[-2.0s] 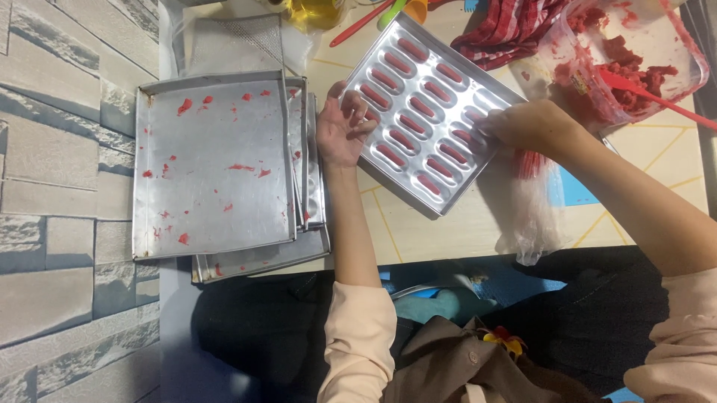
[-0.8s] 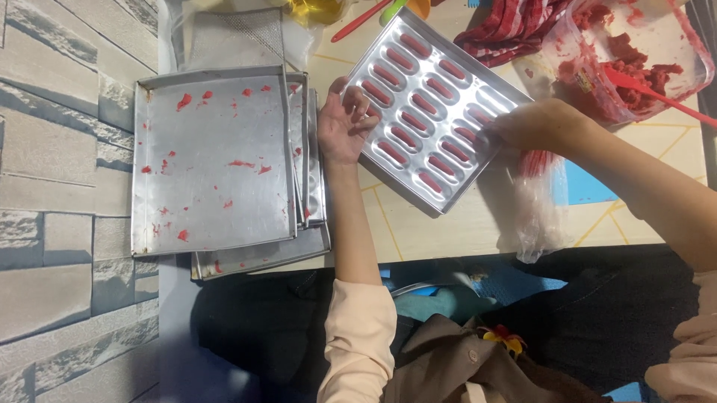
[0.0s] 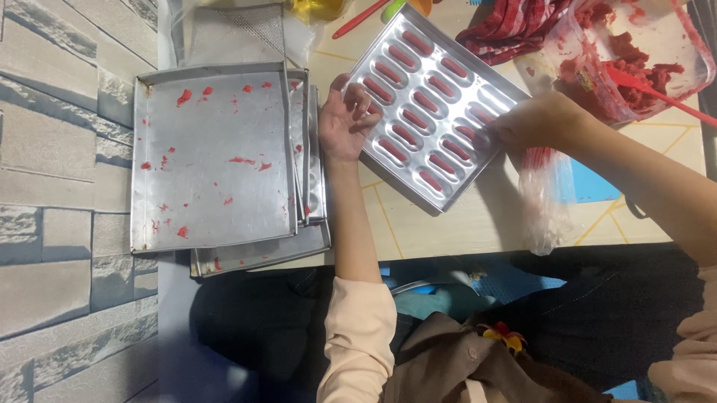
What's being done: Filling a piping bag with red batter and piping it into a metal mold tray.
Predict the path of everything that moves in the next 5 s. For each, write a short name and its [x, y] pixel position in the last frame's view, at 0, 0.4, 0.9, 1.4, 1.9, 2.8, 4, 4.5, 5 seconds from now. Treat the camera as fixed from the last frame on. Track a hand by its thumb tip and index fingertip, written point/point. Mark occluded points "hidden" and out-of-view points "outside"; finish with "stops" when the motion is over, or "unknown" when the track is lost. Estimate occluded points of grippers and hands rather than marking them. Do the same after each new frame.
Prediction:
clear piping bag with red batter: [541, 174] [547, 169] [548, 170] [551, 169] [552, 157] [543, 163] [532, 161] [541, 177] [540, 178]
blue plastic dough scraper: [589, 182] [589, 182] [589, 182] [589, 182] [589, 182] [589, 182] [567, 216] [568, 154] [553, 155]
left hand: [333, 96]/[345, 75] [334, 95]/[345, 73] [336, 90]/[347, 77] [336, 89]/[348, 75] [337, 90]/[349, 76] [507, 197]/[515, 170] [483, 214]/[514, 191] [491, 208]/[514, 205] [490, 210]/[506, 209]
right hand: [537, 102]/[520, 109] [516, 129]/[517, 130] [522, 114]/[480, 112] [521, 123]/[497, 111] [564, 112]/[551, 106] [590, 137]/[583, 138] [580, 239]/[560, 214] [601, 167]/[585, 139] [568, 150]/[549, 124]

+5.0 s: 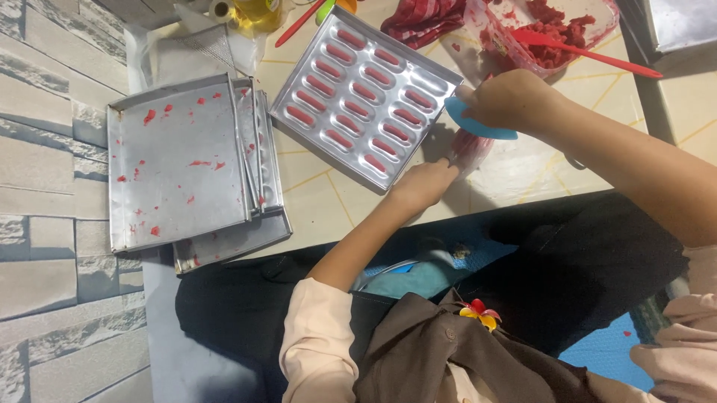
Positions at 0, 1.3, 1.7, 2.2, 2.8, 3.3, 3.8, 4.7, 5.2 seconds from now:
clear piping bag with red batter: [472, 146] [469, 153] [468, 153] [472, 130] [468, 140] [474, 121] [473, 120] [465, 149] [481, 118]
blue plastic dough scraper: [473, 121] [464, 128] [456, 126] [455, 135] [470, 117] [451, 140] [446, 143] [465, 134] [440, 138]
left hand: [431, 182]/[448, 180] [443, 183]/[460, 170] [442, 185]/[461, 172] [450, 183]/[457, 171] [445, 179]/[447, 163] [454, 179]/[452, 184] [461, 181]/[458, 184] [451, 195]/[464, 190] [450, 192]/[447, 197]
right hand: [488, 114]/[468, 94] [476, 121]/[483, 119] [489, 134]/[491, 136] [486, 150]/[475, 146] [493, 127]/[493, 124] [488, 154]/[464, 141] [492, 148]/[460, 141] [499, 139]/[477, 130] [482, 146]/[461, 135]

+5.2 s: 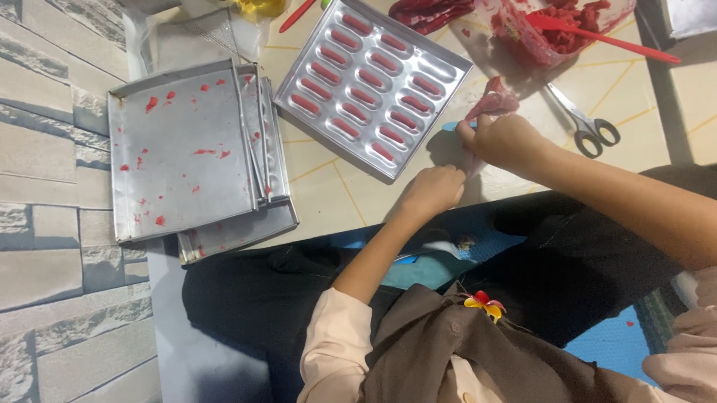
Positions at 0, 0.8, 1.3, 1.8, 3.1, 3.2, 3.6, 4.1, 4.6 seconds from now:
clear piping bag with red batter: [491, 106] [469, 149] [470, 146] [468, 146] [484, 131] [482, 130] [481, 133] [475, 131] [475, 126]
blue plastic dough scraper: [451, 127] [454, 116] [457, 110] [457, 106] [553, 120] stops
left hand: [458, 182]/[454, 188] [448, 185]/[450, 184] [442, 188]/[444, 188] [439, 195]/[444, 191] [450, 204]/[460, 186] [452, 206]/[460, 185] [458, 212]/[459, 180] [302, 53]/[315, 45] [286, 69]/[296, 52]
right hand: [492, 135]/[470, 124] [491, 135]/[464, 118] [487, 123]/[465, 108] [485, 127]/[460, 105] [503, 107]/[506, 76] [493, 97]/[502, 62] [481, 83]/[497, 71] [472, 69]/[473, 71] [474, 65]/[472, 66]

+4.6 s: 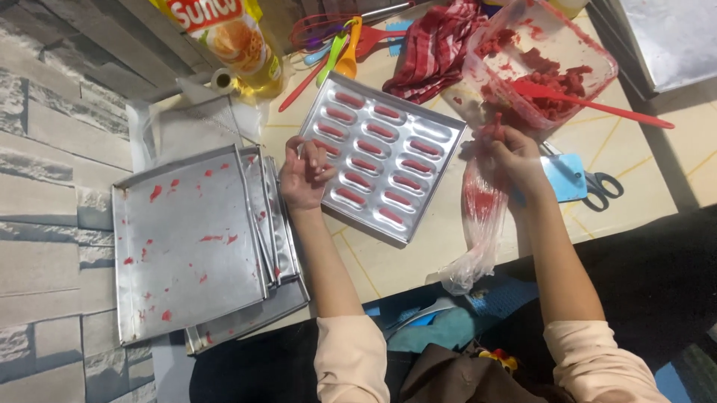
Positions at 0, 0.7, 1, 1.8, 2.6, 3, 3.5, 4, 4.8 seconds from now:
left hand: [289, 154]/[299, 138] [284, 159]/[291, 139] [282, 159]/[289, 140] [278, 162]/[283, 143] stops
right hand: [475, 142]/[473, 143] [486, 133]/[481, 139] [487, 134]/[482, 129] [471, 154]/[485, 135] [480, 139]/[485, 127] [483, 140]/[491, 132] [488, 132]/[489, 142] [490, 132]/[489, 152] [528, 125]/[518, 133]

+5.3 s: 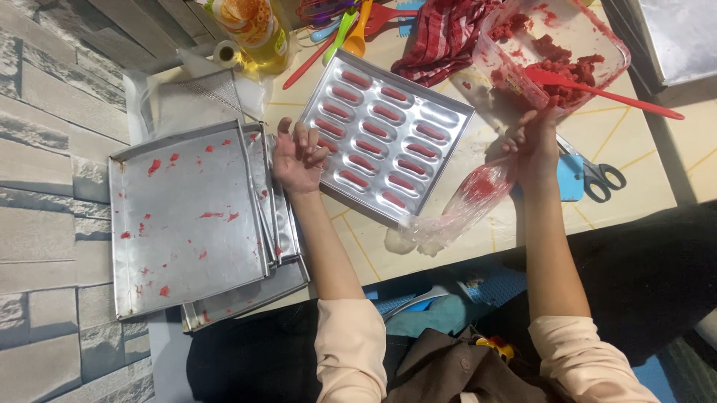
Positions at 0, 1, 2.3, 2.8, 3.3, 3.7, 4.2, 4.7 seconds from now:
clear piping bag with red batter: [482, 188] [519, 199] [519, 199] [500, 204] [480, 185] [488, 169] [484, 157] [474, 152]
right hand: [564, 112]/[522, 121] [593, 121]/[606, 112] [565, 131]/[596, 95] [532, 149]/[535, 143] [450, 139]/[466, 119] [482, 128]/[487, 119] [489, 105]/[482, 106] [460, 121]/[461, 107]

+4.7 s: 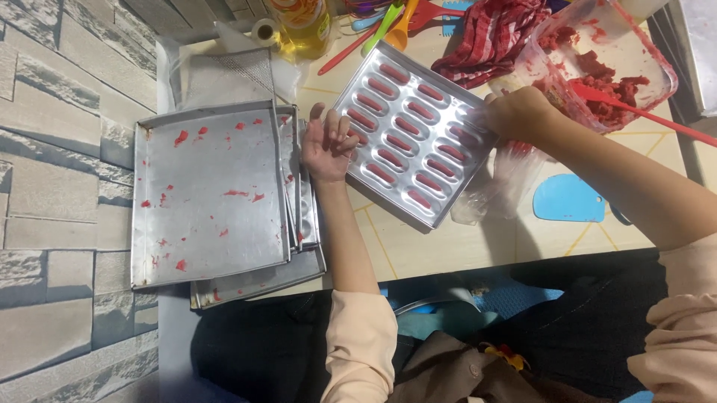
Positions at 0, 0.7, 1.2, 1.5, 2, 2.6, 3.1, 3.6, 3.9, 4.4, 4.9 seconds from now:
clear piping bag with red batter: [513, 159] [514, 158] [516, 158] [515, 158] [517, 159] [516, 159] [516, 160] [516, 162] [523, 162] [528, 163] [527, 198]
left hand: [311, 122]/[319, 101] [312, 121]/[319, 100] [312, 121]/[319, 100] [311, 121]/[319, 100] [311, 121]/[319, 100] [311, 121]/[319, 101] [312, 120]/[320, 100] [311, 121]/[319, 99] [311, 121]/[320, 99] [312, 120]/[320, 99] [352, 124]/[354, 111]
right hand: [493, 127]/[496, 113] [492, 113]/[492, 112] [495, 112]/[495, 114] [496, 110]/[497, 114] [502, 112]/[502, 120] [509, 113]/[510, 124] [518, 126]/[514, 125] [523, 130]/[522, 124] [521, 127]/[520, 122] [519, 120]/[518, 121] [514, 158]/[519, 159]

